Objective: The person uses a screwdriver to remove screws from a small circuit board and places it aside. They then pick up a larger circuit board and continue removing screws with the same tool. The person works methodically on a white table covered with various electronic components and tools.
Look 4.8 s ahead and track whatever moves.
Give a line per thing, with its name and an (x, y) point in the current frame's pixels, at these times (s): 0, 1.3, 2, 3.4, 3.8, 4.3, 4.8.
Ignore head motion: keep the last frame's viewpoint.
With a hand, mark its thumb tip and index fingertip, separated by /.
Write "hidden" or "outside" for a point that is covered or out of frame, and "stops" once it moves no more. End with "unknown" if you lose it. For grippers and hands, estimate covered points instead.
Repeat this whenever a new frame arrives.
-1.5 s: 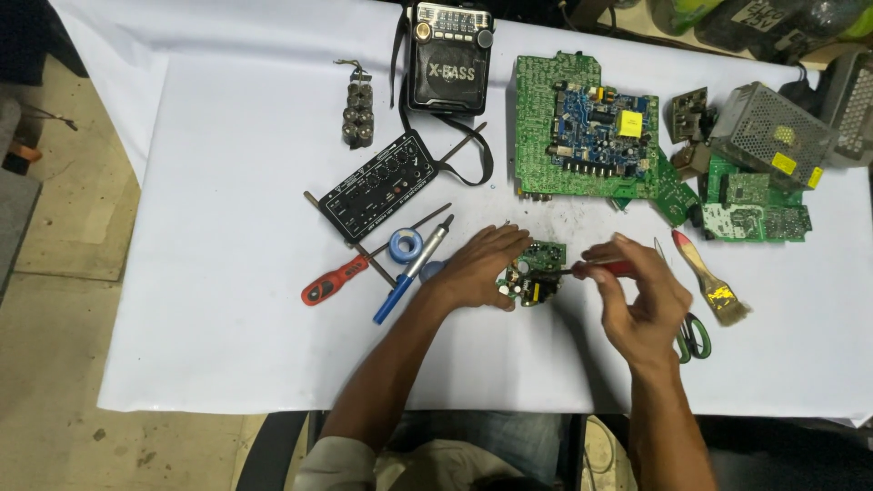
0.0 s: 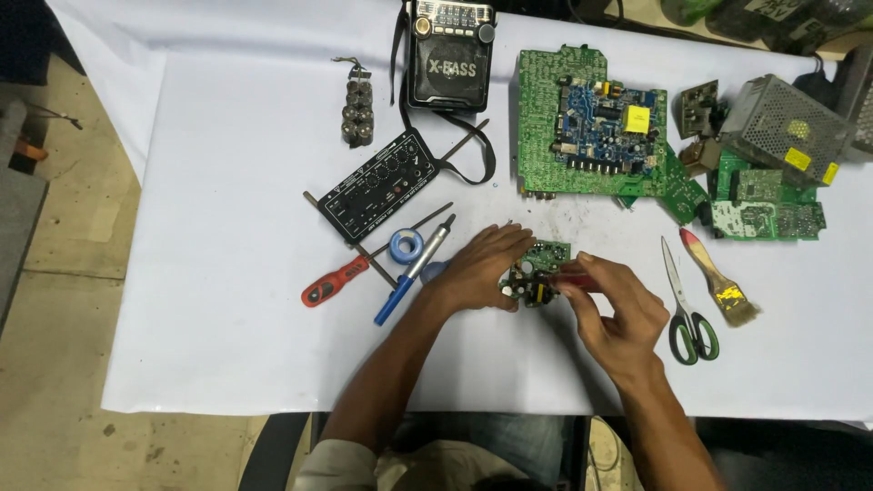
red-handled long screwdriver: (565, 278) (548, 284) (548, 281) (605, 254) (602, 258) (608, 257) (609, 253)
right hand: (563, 282)/(580, 252) (541, 297)/(543, 263) (547, 290)/(550, 259) (630, 253)/(660, 223) (624, 261)/(653, 233) (635, 259)/(670, 225) (644, 247)/(659, 219)

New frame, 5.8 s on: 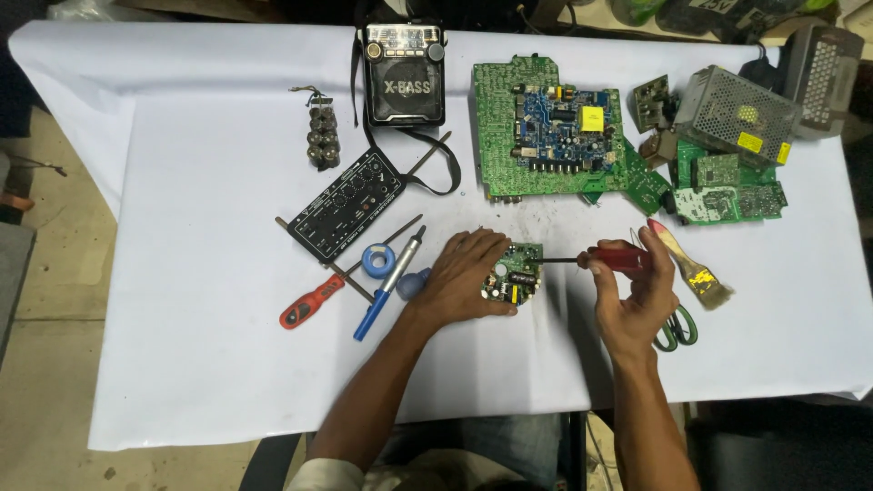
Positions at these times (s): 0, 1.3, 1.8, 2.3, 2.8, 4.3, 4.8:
red-handled long screwdriver: (587, 259) (615, 248) stops
small green circuit board with capacitors: (514, 274) (521, 286) (529, 282) (529, 283) (546, 286) (667, 157) (643, 153)
small narrow circuit board: hidden (522, 255) (516, 243) (490, 223) (475, 192) (479, 162) (482, 169)
left hand: (518, 315)/(510, 244) (503, 258)/(515, 253) (494, 253)/(509, 242) (475, 233)/(481, 222) (462, 202)/(464, 194) (468, 171)/(469, 169) (486, 168)/(478, 162)
right hand: (596, 260)/(647, 228) (501, 312)/(527, 272) (504, 309)/(532, 290) (521, 304)/(529, 287) (567, 299)/(565, 287) (672, 186)/(681, 187) (626, 182)/(646, 169)

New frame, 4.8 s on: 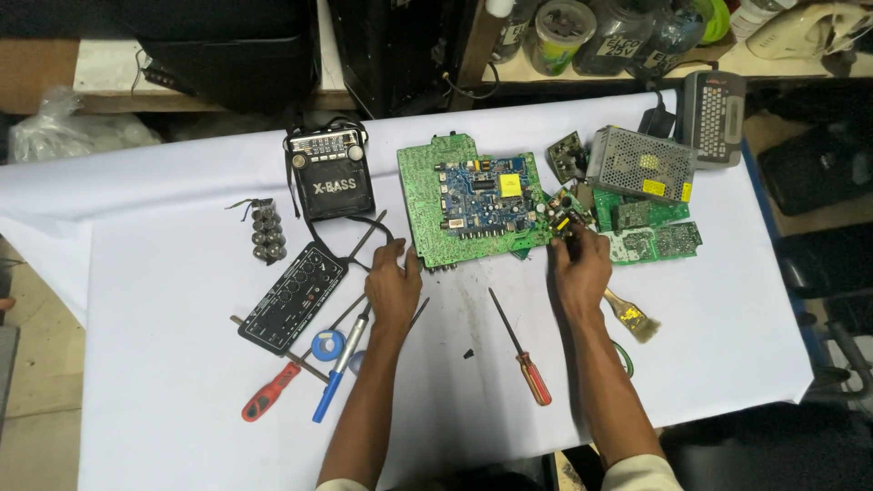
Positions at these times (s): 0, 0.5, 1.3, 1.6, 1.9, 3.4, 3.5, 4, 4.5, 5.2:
red-handled long screwdriver: (520, 352) (520, 352) (520, 352) (520, 352) (520, 352) (530, 366) (542, 360) (589, 374) (595, 359) (592, 404)
small narrow circuit board: (406, 254) (414, 271) hidden hidden hidden (418, 256) stops
blue circuit board with yellow transformer: (486, 196) (486, 196) (486, 196) (480, 200) (483, 200) (461, 355) (463, 354) (473, 346) stops
left hand: (410, 251)/(404, 245) (418, 280)/(414, 257) (429, 287)/(421, 258) (430, 288)/(421, 258) (428, 289)/(420, 258) (433, 364)/(441, 355) (435, 362)/(440, 350) (449, 359)/(449, 346) (473, 372)/(445, 343) (499, 399)/(458, 342)
right hand: (555, 240)/(571, 226) (555, 234)/(572, 229) (496, 235)/(529, 205) (484, 231)/(520, 201) (491, 229)/(532, 197) (542, 379)/(544, 356) (558, 377)/(566, 353) (610, 378)/(625, 368) (624, 366)/(627, 354) (625, 394)/(626, 373)

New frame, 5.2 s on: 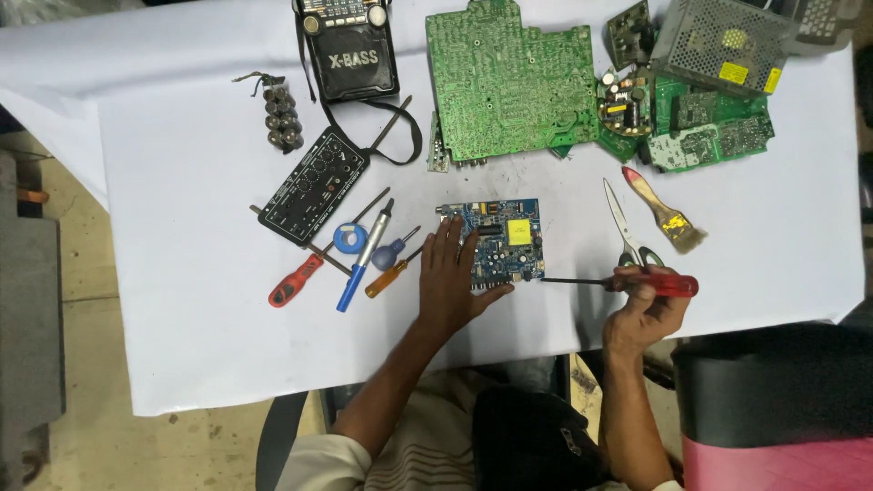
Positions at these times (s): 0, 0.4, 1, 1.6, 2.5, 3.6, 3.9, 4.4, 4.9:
red-handled long screwdriver: (618, 282) (609, 288) (599, 290) (571, 288) (581, 290) (580, 288) (575, 289) (587, 278) (604, 222)
left hand: (513, 290)/(475, 232) (508, 291)/(470, 234) (500, 289)/(464, 241) (425, 270)/(410, 251) (524, 302)/(504, 266) (524, 285)/(509, 248) (522, 282)/(509, 248) (520, 278)/(486, 241) (482, 250)/(466, 225)
right hand: (650, 286)/(654, 267) (630, 293)/(641, 274) (606, 299)/(625, 279) (577, 294)/(601, 288) (620, 313)/(624, 283) (596, 312)/(618, 275) (600, 307)/(610, 270) (588, 274)/(631, 247) (616, 214)/(670, 192)

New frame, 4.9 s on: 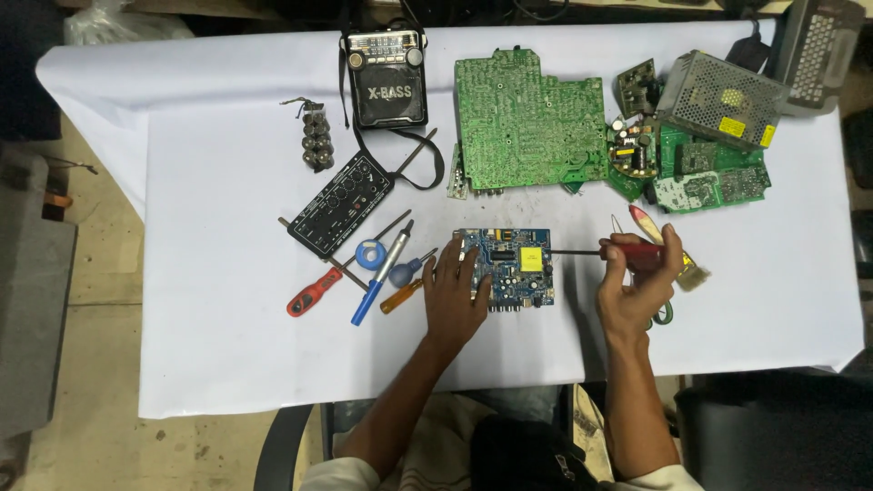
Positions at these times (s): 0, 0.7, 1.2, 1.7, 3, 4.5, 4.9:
red-handled long screwdriver: (607, 254) (593, 248) (589, 246) (588, 245) (577, 225) (571, 243) (574, 241)
left hand: (490, 275)/(476, 251) (492, 274)/(476, 252) (491, 275)/(476, 254) (491, 275)/(476, 253) (492, 275)/(478, 253) (488, 240)/(484, 236) (485, 241)/(483, 239)
right hand: (618, 247)/(669, 229) (594, 243)/(630, 218) (608, 241)/(614, 215) (597, 252)/(627, 211) (589, 221)/(621, 181) (579, 241)/(617, 216) (583, 240)/(620, 215)

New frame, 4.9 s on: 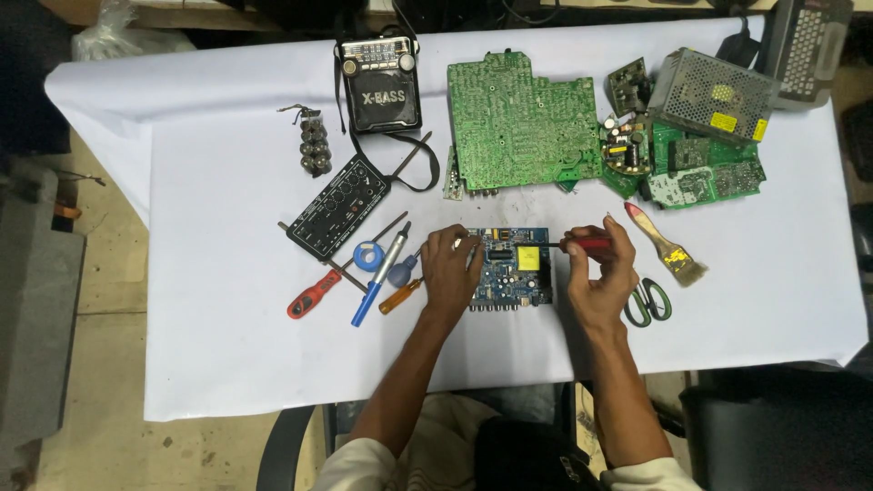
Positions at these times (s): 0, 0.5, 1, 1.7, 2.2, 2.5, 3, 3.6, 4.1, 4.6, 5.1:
red-handled long screwdriver: (565, 244) (565, 252) (554, 267) (544, 261) (547, 257) (539, 258) stops
left hand: (480, 246)/(478, 244) (487, 275)/(485, 271) (489, 279)/(483, 273) (485, 277)/(483, 275) (486, 276)/(483, 275) (486, 276)/(481, 273) (487, 276)/(483, 274) (497, 279)/(492, 276) (495, 274)/(495, 276) (486, 279)/(485, 277) (491, 279)/(488, 270)
right hand: (574, 243)/(609, 218) (572, 252)/(607, 229) (561, 268)/(591, 245) (549, 265)/(566, 234) (566, 255)/(583, 230) (550, 260)/(555, 237) (552, 255)/(557, 235) (562, 267)/(571, 227) (552, 255)/(563, 230) (560, 255)/(572, 229) (550, 258)/(564, 231)

